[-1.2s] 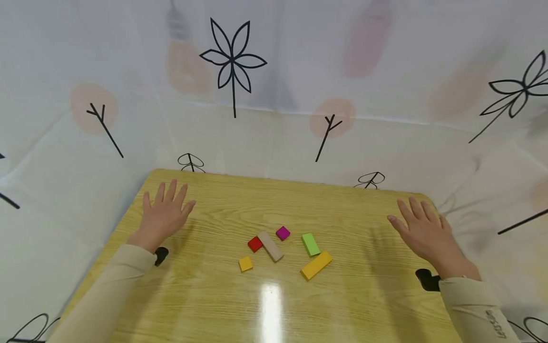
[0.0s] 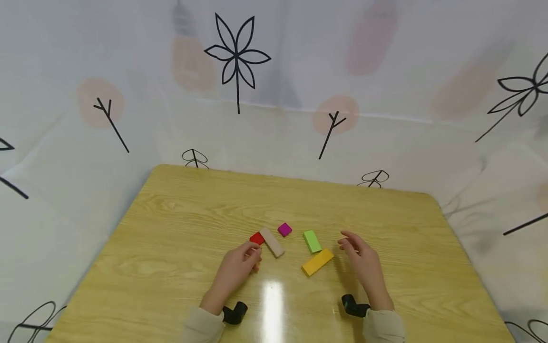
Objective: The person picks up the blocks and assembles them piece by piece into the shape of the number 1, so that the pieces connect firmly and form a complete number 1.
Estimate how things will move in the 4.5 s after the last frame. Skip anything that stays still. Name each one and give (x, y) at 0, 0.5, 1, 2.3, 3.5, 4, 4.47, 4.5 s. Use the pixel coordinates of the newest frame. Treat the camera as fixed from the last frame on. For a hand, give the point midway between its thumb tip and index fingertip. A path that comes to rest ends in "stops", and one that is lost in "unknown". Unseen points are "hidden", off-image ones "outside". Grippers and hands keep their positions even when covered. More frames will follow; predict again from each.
small magenta square block: (285, 230) (285, 230) (285, 230) (284, 229) (287, 234) (289, 240) stops
left hand: (268, 252) (283, 260) (283, 260) (293, 265) (292, 264) (291, 264) stops
right hand: (351, 237) (331, 237) (321, 233) (291, 233) (288, 241) (293, 243) stops

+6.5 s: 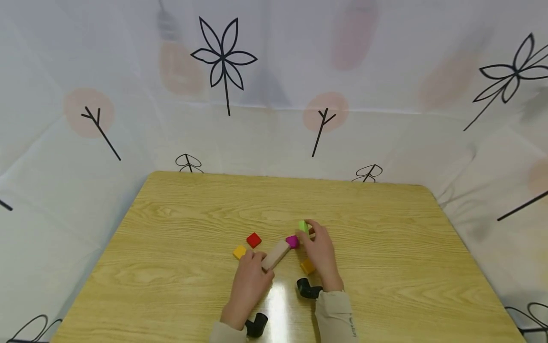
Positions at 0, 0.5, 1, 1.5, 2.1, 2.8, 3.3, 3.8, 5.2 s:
long natural wood block: (275, 255) (278, 263) (277, 273) (277, 279) stops
light green rectangular block: (304, 232) (289, 234) (277, 245) (274, 254) (274, 259) stops
left hand: (276, 265) (277, 268) (279, 276) (278, 281) stops
right hand: (309, 226) (295, 228) (283, 240) (279, 251) (280, 255) (282, 256) (279, 259) (279, 260) (285, 253)

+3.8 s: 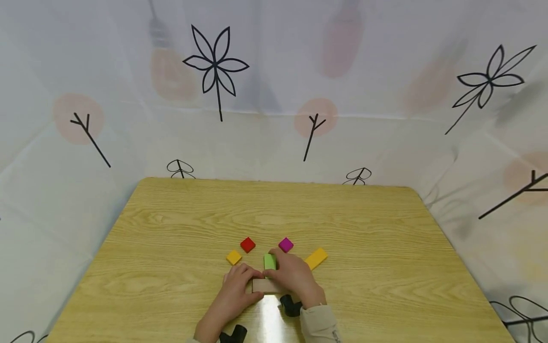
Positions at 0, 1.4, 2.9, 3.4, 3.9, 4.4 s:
right hand: (274, 264) (279, 256) (291, 241) (290, 247) (292, 248) (296, 247)

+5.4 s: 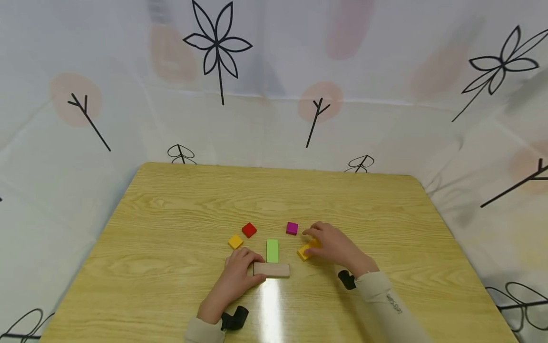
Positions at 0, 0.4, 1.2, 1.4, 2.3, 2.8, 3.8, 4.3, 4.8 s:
long yellow block: (311, 248) (311, 248) (309, 248) (305, 246) (285, 227) (275, 224) (270, 220) stops
right hand: (312, 245) (316, 251) (317, 252) (315, 248) (293, 216) (286, 213) (280, 211) (277, 215) (276, 221)

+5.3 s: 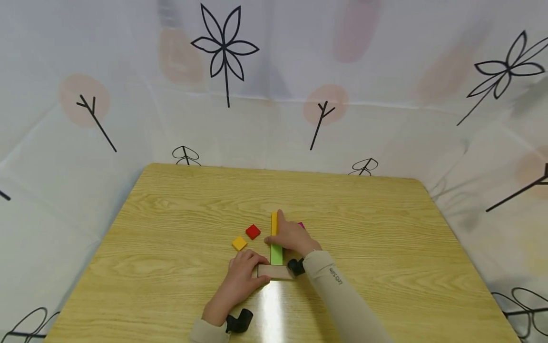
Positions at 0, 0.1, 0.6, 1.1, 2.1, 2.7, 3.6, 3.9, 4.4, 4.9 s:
right hand: (280, 225) (280, 225) (279, 225) (280, 225) (279, 225) (281, 225) (294, 224) (301, 224) (311, 224) (312, 225)

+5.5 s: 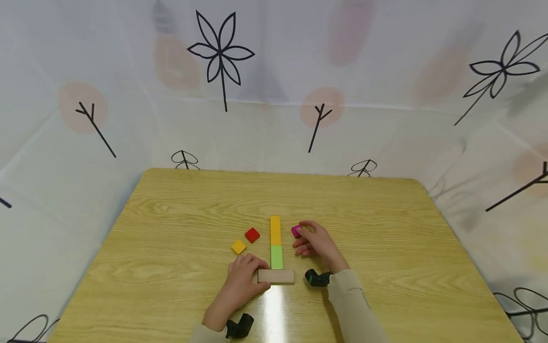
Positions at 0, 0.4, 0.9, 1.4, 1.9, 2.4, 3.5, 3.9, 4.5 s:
small magenta square block: (297, 232) (296, 232) (296, 231) (295, 225) (291, 220) (287, 213) (275, 208) stops
right hand: (306, 226) (305, 227) (305, 228) (303, 222) (301, 217) (296, 210) (283, 205) stops

